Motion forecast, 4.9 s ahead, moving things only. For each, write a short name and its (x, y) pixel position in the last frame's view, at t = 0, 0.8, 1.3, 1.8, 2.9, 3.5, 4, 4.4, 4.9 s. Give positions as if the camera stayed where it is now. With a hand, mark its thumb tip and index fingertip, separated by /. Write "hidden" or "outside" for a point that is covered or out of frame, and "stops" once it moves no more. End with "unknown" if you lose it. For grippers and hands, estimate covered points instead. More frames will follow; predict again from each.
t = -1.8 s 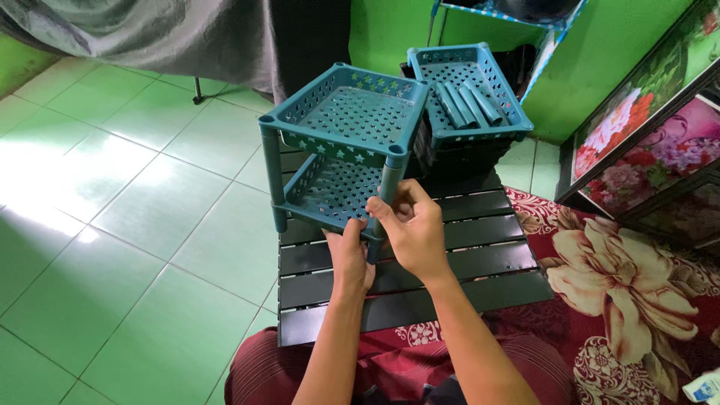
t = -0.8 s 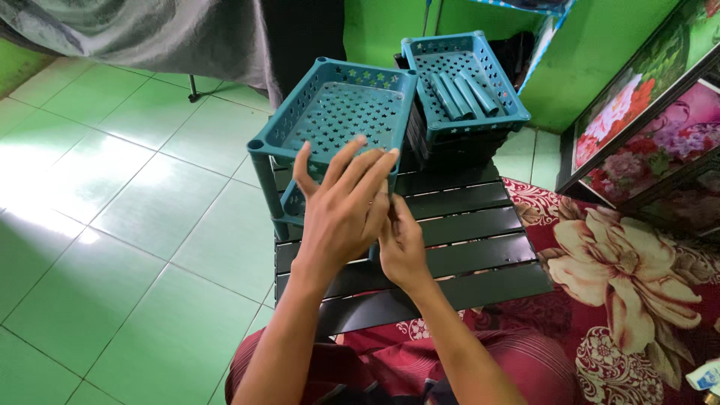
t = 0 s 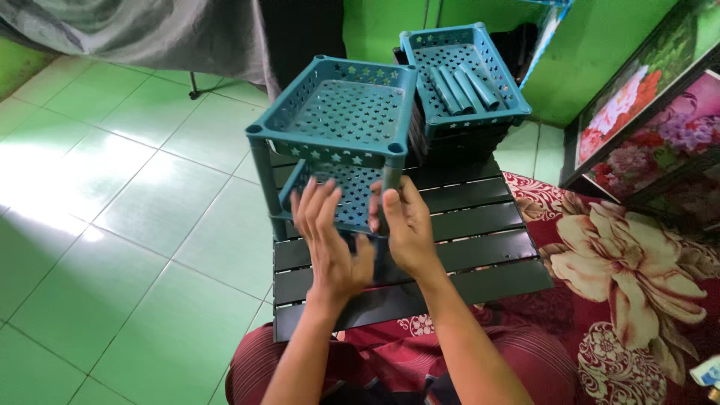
teal perforated tray with long legs: (338, 113) (335, 126) (330, 149) (341, 143) (332, 129) (339, 123) (336, 123) stops
teal perforated tray with short legs: (335, 194) (330, 199) (329, 215) (347, 214) (323, 194) (317, 193) stops
left hand: (364, 224)/(341, 180) (363, 264)/(346, 239) (301, 276)/(292, 257) (284, 251)/(277, 231) (401, 253)/(383, 231) (389, 257)/(376, 231) (388, 256)/(376, 237) (381, 255)/(364, 240) (380, 258)/(366, 238)
right hand: (390, 194)/(375, 189) (358, 224)/(348, 211) (410, 187)/(422, 166) (422, 216)/(427, 216) (386, 184)/(390, 197) (366, 191)/(380, 202) (368, 195)/(376, 202) (365, 206)/(381, 195) (358, 199)/(375, 209)

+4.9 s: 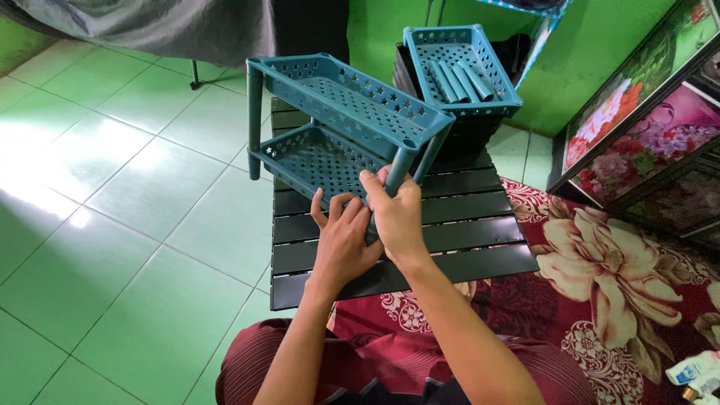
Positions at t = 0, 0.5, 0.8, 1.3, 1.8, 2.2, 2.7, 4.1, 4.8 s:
teal perforated tray with long legs: (349, 106) (347, 108) (346, 107) (346, 109) (366, 113) (360, 106) (341, 107) (351, 97) (351, 96)
teal perforated tray with short legs: (322, 165) (327, 170) (329, 169) (331, 170) (346, 183) (352, 180) (338, 183) (342, 170) (341, 169)
left hand: (382, 234)/(370, 214) (374, 238)/(361, 222) (372, 238)/(359, 227) (372, 238)/(359, 227) (353, 245)/(347, 229) (323, 223)/(284, 193) (397, 222)/(373, 195) (371, 212)/(366, 195) (383, 218)/(370, 196)
right hand: (366, 174)/(382, 185) (393, 186)/(395, 183) (433, 185)/(416, 197) (439, 195)/(429, 207) (429, 173)/(433, 174) (398, 170)/(402, 185) (378, 169)/(378, 188) (364, 187)/(382, 179) (374, 188)/(385, 181)

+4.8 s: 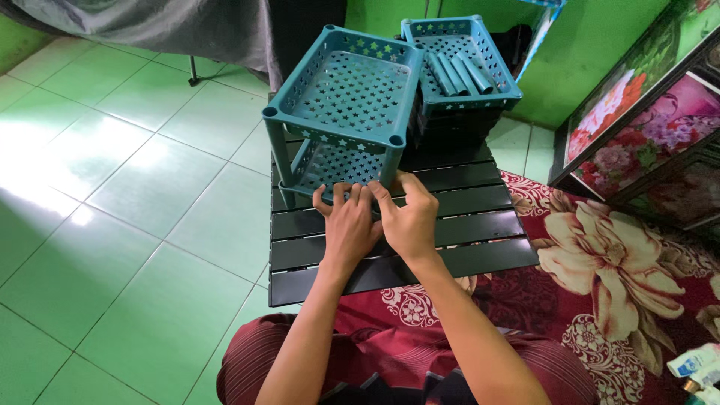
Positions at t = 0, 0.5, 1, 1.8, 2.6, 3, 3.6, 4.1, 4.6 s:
teal perforated tray with long legs: (349, 90) (352, 90) (333, 101) (356, 106) (342, 116) (332, 113) (334, 111) (335, 112) (342, 106)
teal perforated tray with short legs: (340, 164) (341, 164) (327, 173) (353, 175) (343, 178) (326, 175) (326, 166) (325, 166) (338, 157)
left hand: (383, 213)/(370, 191) (386, 213)/(370, 192) (353, 228)/(342, 214) (303, 214)/(296, 188) (340, 218)/(325, 196) (387, 233)/(370, 200) (379, 218)/(373, 185) (378, 214)/(374, 188) (375, 218)/(368, 184)
right hand: (373, 183)/(384, 176) (377, 180)/(383, 169) (408, 169)/(407, 160) (431, 162)/(438, 163) (400, 189)/(411, 178) (381, 186)/(379, 187) (359, 180)/(361, 190) (364, 185)/(369, 197) (359, 183)/(360, 188)

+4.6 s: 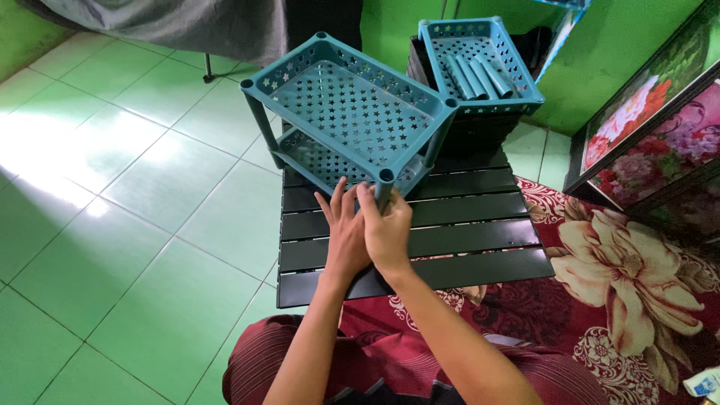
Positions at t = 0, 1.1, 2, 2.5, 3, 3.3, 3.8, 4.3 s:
teal perforated tray with long legs: (349, 108) (362, 116) (389, 89) (380, 83) (377, 78) (372, 89) (403, 97) (443, 102)
teal perforated tray with short legs: (343, 160) (369, 180) (340, 146) (333, 145) (332, 147) (334, 149) (346, 162) (347, 133)
left hand: (380, 221)/(373, 187) (364, 235)/(363, 202) (381, 222)/(371, 196) (375, 221)/(370, 198) (378, 218)/(362, 198) (374, 219)/(358, 205) (358, 231)/(352, 218) (328, 192)/(321, 178)
right hand: (364, 186)/(365, 191) (431, 177)/(449, 170) (383, 153)/(392, 169) (373, 159)/(393, 181) (373, 153)/(398, 175) (366, 161)/(386, 184) (402, 177)/(422, 201) (443, 191)/(466, 219)

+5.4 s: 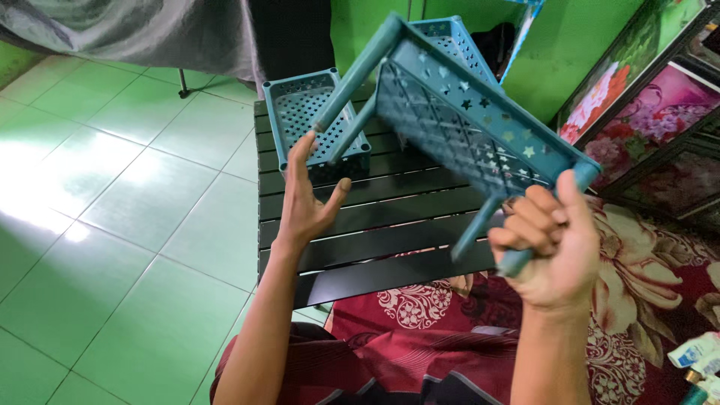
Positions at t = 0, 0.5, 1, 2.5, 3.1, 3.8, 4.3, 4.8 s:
teal perforated tray with long legs: (472, 129) (444, 174) (421, 197) (410, 222) (406, 221) (390, 215) (388, 224) (381, 220)
teal perforated tray with short legs: (313, 117) (313, 117) (313, 117) (315, 127) (321, 104) (318, 95) (316, 100) (307, 113)
left hand: (346, 181)/(310, 134) (343, 199)/(343, 191) (363, 207)/(350, 205) (298, 181)/(293, 163) (337, 157)/(330, 142) (278, 168)/(264, 140) (308, 132)/(310, 119) (336, 158)/(323, 137)
right hand: (570, 172)/(562, 219) (567, 151)/(565, 163) (519, 146)/(493, 144) (531, 171)/(498, 180) (490, 256)/(475, 238) (472, 237)/(472, 239) (471, 242)/(472, 244) (461, 232)/(453, 232)

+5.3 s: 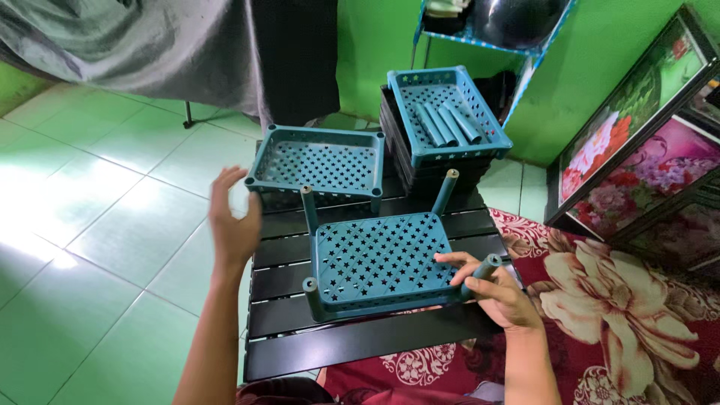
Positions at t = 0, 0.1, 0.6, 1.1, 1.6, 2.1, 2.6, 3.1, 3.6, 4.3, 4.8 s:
teal perforated tray with long legs: (386, 261) (381, 262) (371, 242) (362, 247) (362, 241) (363, 244) (363, 244) (362, 242) (358, 241) (363, 250) (363, 244)
left hand: (252, 195)/(245, 170) (233, 212)/(227, 194) (435, 289)/(421, 245) (447, 294)/(438, 257) (447, 294)/(439, 262) (450, 291)/(439, 261) (451, 291)/(440, 260) (445, 289)/(434, 257) (444, 288)/(433, 260) (418, 272)/(418, 242) (417, 271)/(418, 240)
right hand: (469, 282)/(458, 282) (468, 283)/(455, 284) (442, 264)/(434, 248) (433, 244)/(445, 262) (433, 250)/(457, 269) (444, 249)/(474, 263) (444, 260)/(475, 265) (443, 260)/(448, 259) (426, 254)/(433, 250) (439, 243)/(451, 274) (438, 252)/(456, 268)

